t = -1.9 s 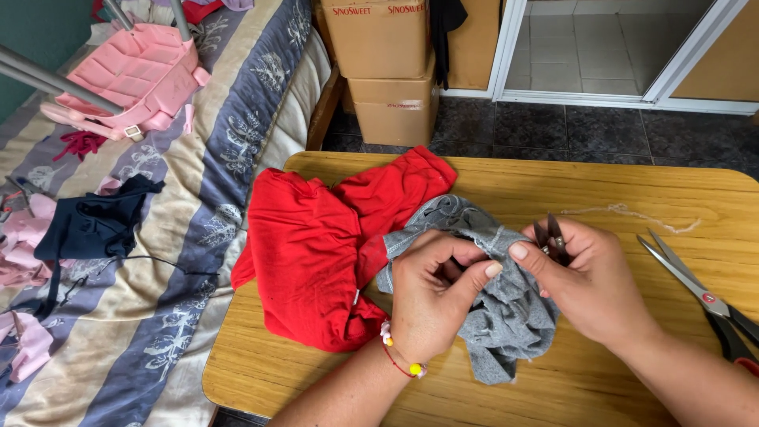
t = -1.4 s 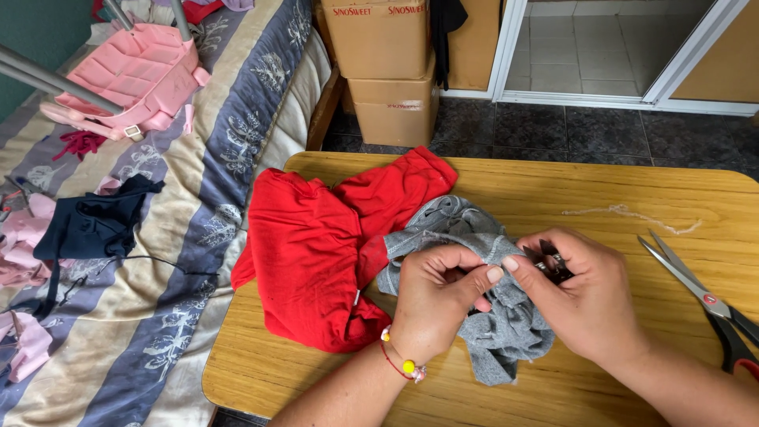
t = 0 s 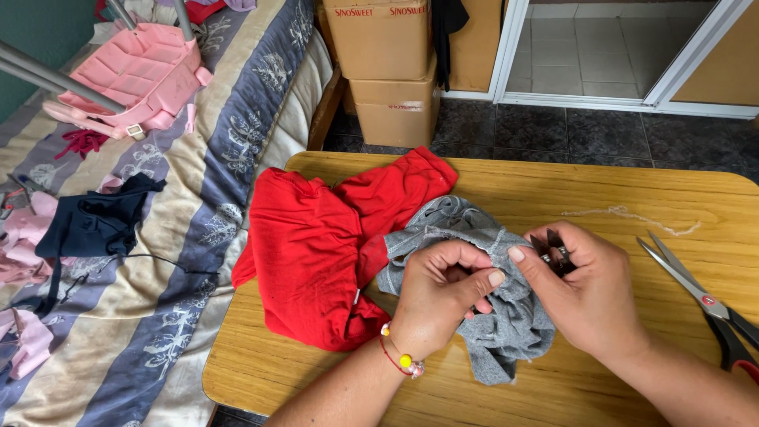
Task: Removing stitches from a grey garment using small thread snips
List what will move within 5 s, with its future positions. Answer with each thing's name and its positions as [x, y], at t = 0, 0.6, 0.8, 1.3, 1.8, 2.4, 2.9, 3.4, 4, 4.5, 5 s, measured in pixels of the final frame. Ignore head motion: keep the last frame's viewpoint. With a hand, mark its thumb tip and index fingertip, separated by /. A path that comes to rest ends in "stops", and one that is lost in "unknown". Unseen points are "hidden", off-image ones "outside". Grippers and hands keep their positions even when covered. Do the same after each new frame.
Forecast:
small black thread snips: [556, 255] [555, 247] [537, 258] [520, 265] [519, 265] [513, 264] [505, 263] [501, 263] [500, 260] [514, 254] [540, 247]
left hand: [501, 276]/[491, 271] [499, 273]/[488, 268] [502, 276]/[493, 270] [489, 261]/[482, 264] [491, 262]/[484, 265] [497, 267]/[489, 268] stops
right hand: [516, 252]/[527, 250] [518, 246]/[530, 248] [505, 259]/[512, 263] [505, 270]/[516, 271] [506, 271]/[517, 272] [506, 272]/[513, 270] [505, 277]/[507, 261] [504, 277]/[501, 256] [510, 275]/[501, 252] [511, 269]/[502, 240] [505, 257]/[512, 262]

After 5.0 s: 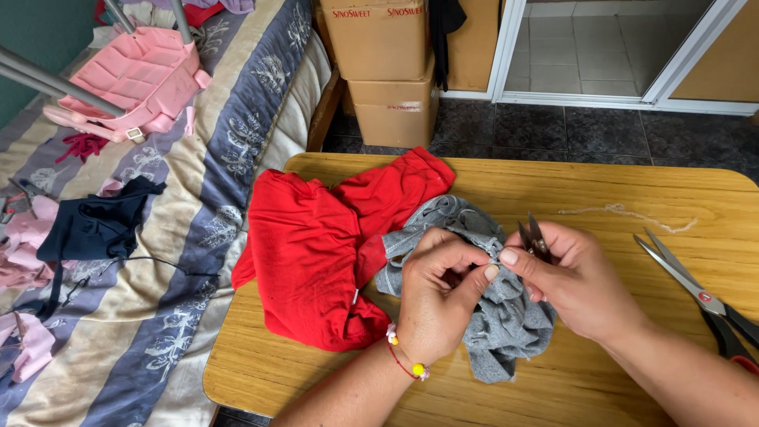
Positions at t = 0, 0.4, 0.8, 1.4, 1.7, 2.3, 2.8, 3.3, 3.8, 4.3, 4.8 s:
small black thread snips: [537, 246] [539, 251] [543, 248] [517, 260] [517, 261] [518, 262] [515, 261] [537, 239] [541, 245] [541, 253] [530, 245]
left hand: [495, 265]/[491, 265] [496, 260]/[484, 262] [493, 260]/[488, 260] [482, 256]/[480, 254] [486, 258]/[483, 255] [486, 260]/[483, 255] [492, 262]/[488, 254] [489, 262]/[488, 263] [490, 265]/[489, 271] [494, 262]/[492, 262] [493, 261]/[491, 260]
right hand: [502, 256]/[509, 261] [501, 256]/[509, 265] [505, 251]/[510, 252] [502, 265]/[513, 264] [502, 266]/[513, 264] [502, 267]/[513, 263] [502, 266]/[512, 266] [509, 253]/[508, 240] [504, 254]/[508, 259] [504, 258]/[510, 267] [502, 258]/[515, 236]

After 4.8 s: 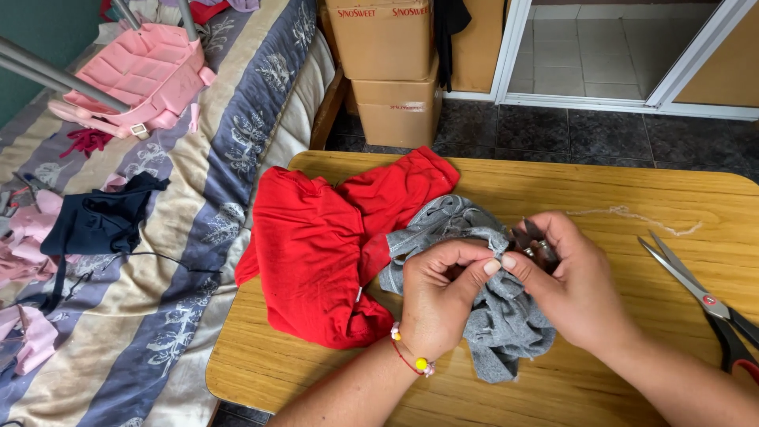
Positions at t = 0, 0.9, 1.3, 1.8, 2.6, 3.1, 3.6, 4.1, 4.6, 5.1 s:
small black thread snips: [535, 246] [521, 259] [520, 260] [521, 260] [545, 238] [543, 262] [545, 255] [547, 244] [522, 263] [523, 260]
left hand: [497, 261]/[496, 260] [490, 259]/[487, 255] [492, 261]/[488, 257] [494, 261]/[491, 255] [493, 262]/[498, 262] [502, 264]/[499, 268] [506, 268]/[492, 262] [496, 260]/[494, 259] [486, 257]/[482, 249] [491, 261]/[485, 251]
right hand: [506, 258]/[519, 236] [509, 263]/[514, 260] [509, 263]/[514, 259] [511, 267]/[513, 256] [512, 252]/[508, 234] [510, 257]/[508, 255] [514, 259]/[516, 261] [514, 250]/[515, 253] stops

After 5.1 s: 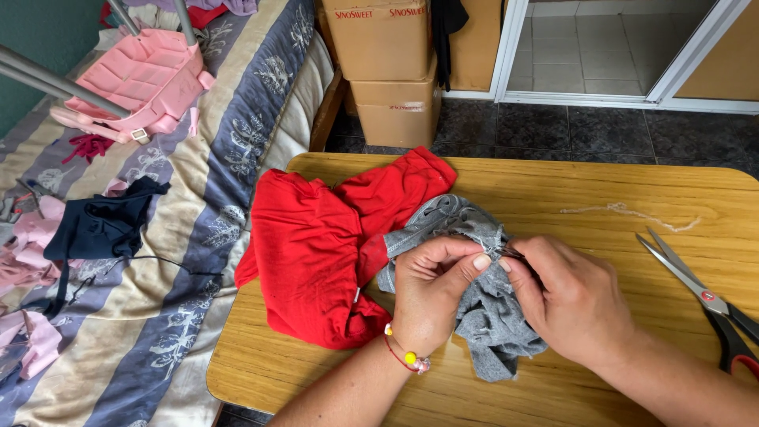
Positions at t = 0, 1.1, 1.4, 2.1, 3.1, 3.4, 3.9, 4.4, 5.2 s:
small black thread snips: [521, 259] [563, 232] [550, 247] [552, 245] [523, 262] [523, 262] [516, 261] [548, 230] [549, 250]
left hand: [488, 260]/[482, 250] [485, 258]/[487, 257] [490, 264]/[496, 260] [496, 264]/[496, 262] [482, 257]/[485, 256] [489, 260]/[489, 259] [487, 264]/[495, 264] [491, 264]/[493, 260] [494, 262]/[490, 256]
right hand: [509, 263]/[514, 253] [526, 242]/[525, 223] [512, 251]/[512, 256] [517, 247]/[517, 250] [506, 265]/[515, 258] [506, 267]/[513, 257] [510, 268]/[517, 260] [519, 244]/[512, 225] [511, 255]/[515, 256]

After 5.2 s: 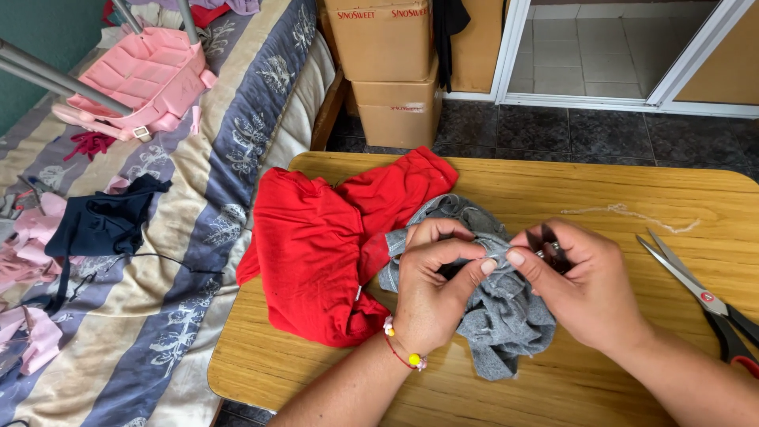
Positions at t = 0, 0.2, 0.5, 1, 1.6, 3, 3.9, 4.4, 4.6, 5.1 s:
small black thread snips: [549, 249] [547, 243] [527, 262] [521, 262] [511, 261] [548, 260] [524, 261] [523, 261] [521, 261] [536, 246]
left hand: [494, 261]/[490, 255] [501, 266]/[500, 264] [480, 253]/[482, 252] [484, 257]/[487, 258] [485, 265]/[493, 261] [502, 262]/[490, 275] [481, 253]/[484, 251] [486, 256]/[489, 256] stops
right hand: [511, 254]/[515, 255] [512, 250]/[514, 247] [514, 266]/[520, 254] [508, 268]/[513, 256] [509, 270]/[511, 260] [510, 257]/[512, 252] [512, 266]/[518, 246] [509, 268]/[518, 248] [509, 269]/[516, 249] [515, 260]/[526, 231]

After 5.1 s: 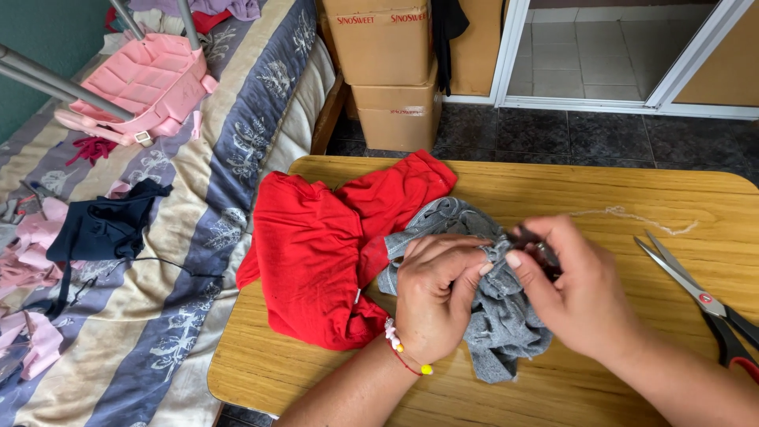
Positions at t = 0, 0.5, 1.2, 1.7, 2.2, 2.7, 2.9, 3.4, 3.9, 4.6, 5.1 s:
small black thread snips: [535, 248] [554, 235] [554, 250] [561, 253] [549, 260] [541, 246] [533, 244] [521, 261] [519, 261] [502, 258] [525, 255]
left hand: [484, 262]/[492, 262] [490, 265]/[493, 260] [492, 262]/[493, 262] [494, 263]/[497, 266] [488, 261]/[496, 259] [499, 267]/[495, 265] [494, 263]/[488, 257] [484, 256]/[480, 250] [488, 259]/[486, 254] [479, 262]/[479, 284] [485, 264]/[492, 264]
right hand: [514, 262]/[525, 233] [522, 242]/[522, 241] [521, 242]/[523, 241] [525, 241]/[531, 237] [515, 250]/[522, 243] [510, 248]/[512, 238] [511, 252]/[518, 226] [506, 266]/[512, 245] [505, 267]/[514, 248] [504, 275]/[512, 260] [513, 266]/[520, 239]

